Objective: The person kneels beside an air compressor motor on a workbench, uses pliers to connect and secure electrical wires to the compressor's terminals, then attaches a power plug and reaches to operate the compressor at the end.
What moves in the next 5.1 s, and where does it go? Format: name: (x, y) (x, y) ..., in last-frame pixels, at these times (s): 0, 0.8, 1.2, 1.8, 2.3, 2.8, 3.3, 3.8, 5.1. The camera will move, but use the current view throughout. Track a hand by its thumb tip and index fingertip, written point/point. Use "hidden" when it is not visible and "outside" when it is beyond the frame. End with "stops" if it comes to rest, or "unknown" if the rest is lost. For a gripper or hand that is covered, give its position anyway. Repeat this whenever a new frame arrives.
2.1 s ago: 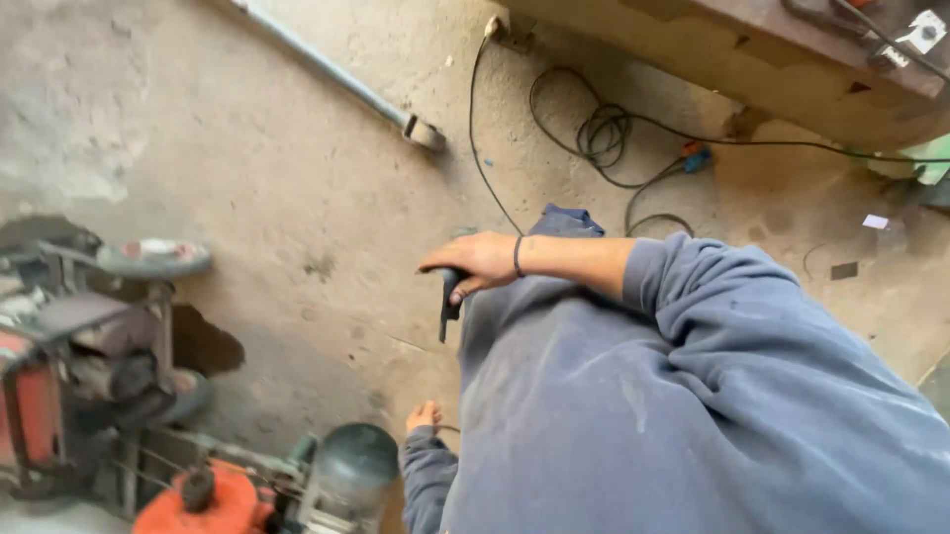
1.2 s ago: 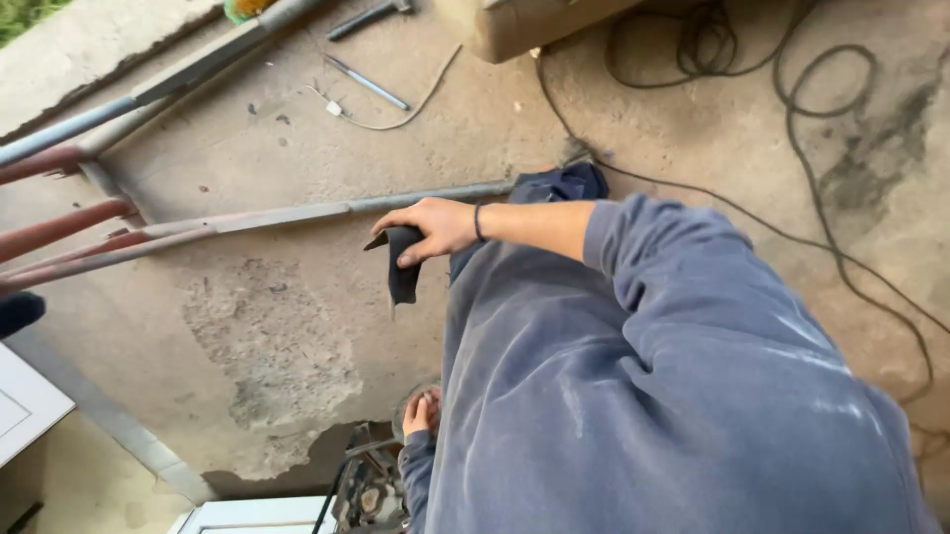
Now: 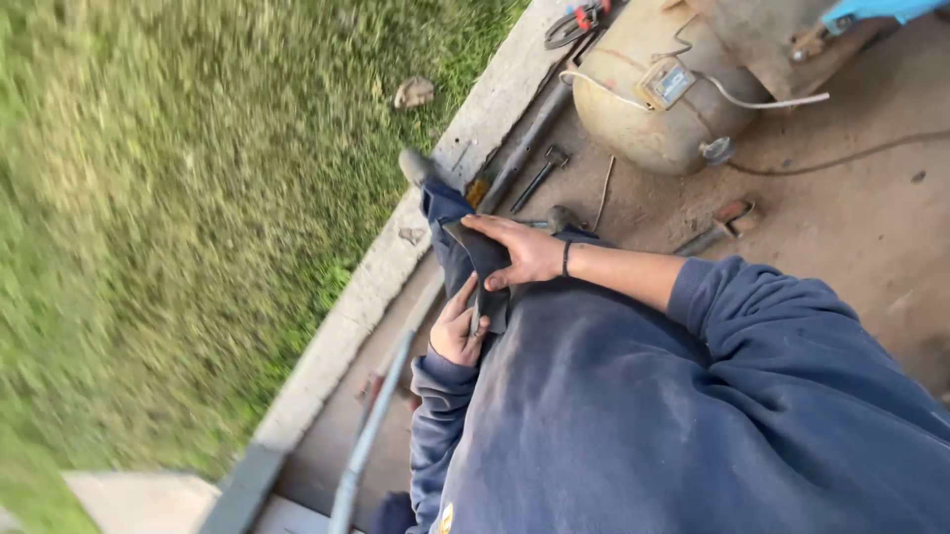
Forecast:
dark sheet of sandpaper: (484, 270) outside outside outside outside outside outside outside outside
left hand: (488, 321)/(486, 305) outside outside outside outside outside outside outside outside
right hand: (487, 293)/(465, 221) outside outside outside outside outside outside outside outside

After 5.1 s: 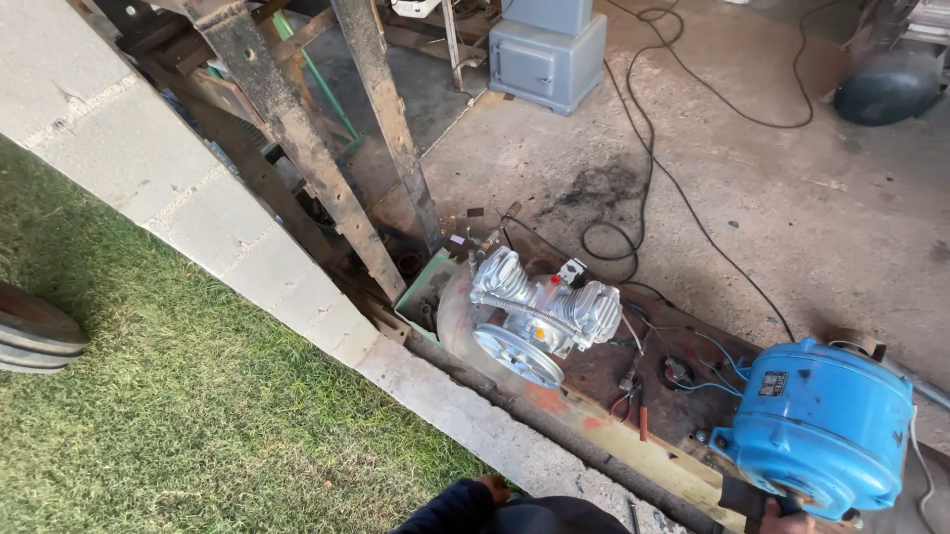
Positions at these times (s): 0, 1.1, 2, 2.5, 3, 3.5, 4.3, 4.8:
dark sheet of sandpaper: (747, 498) (753, 497) (766, 498) (764, 498) (767, 499) stops
right hand: (764, 493)/(789, 510) (774, 488)/(794, 509) (781, 492)/(817, 517) (781, 491)/(816, 513) (784, 495)/(817, 517) (791, 486)/(804, 496) (798, 497)/(816, 521) (796, 495)/(815, 519)

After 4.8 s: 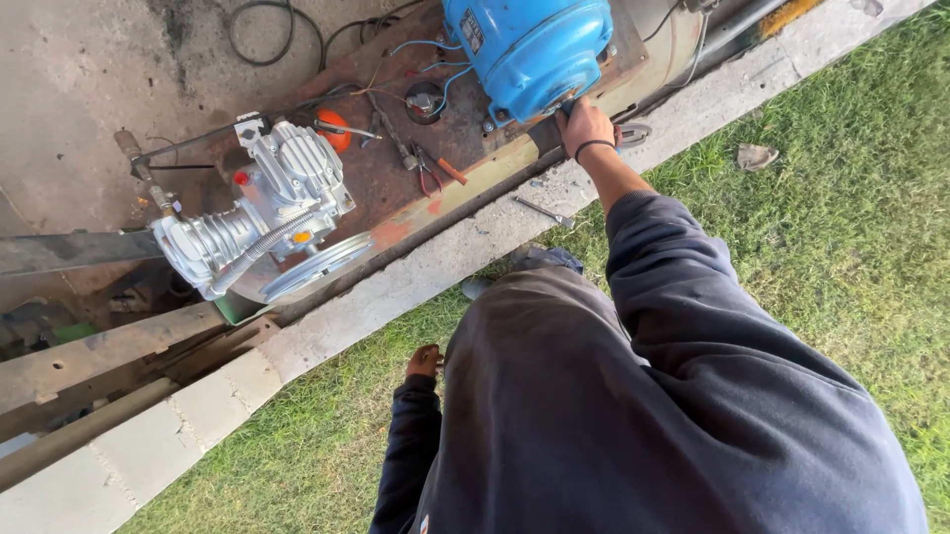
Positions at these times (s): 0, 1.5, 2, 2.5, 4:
left hand: (439, 340)/(441, 337) (440, 331)/(441, 329) (437, 334)/(438, 331) (441, 332)/(442, 328) (449, 319)/(451, 316)

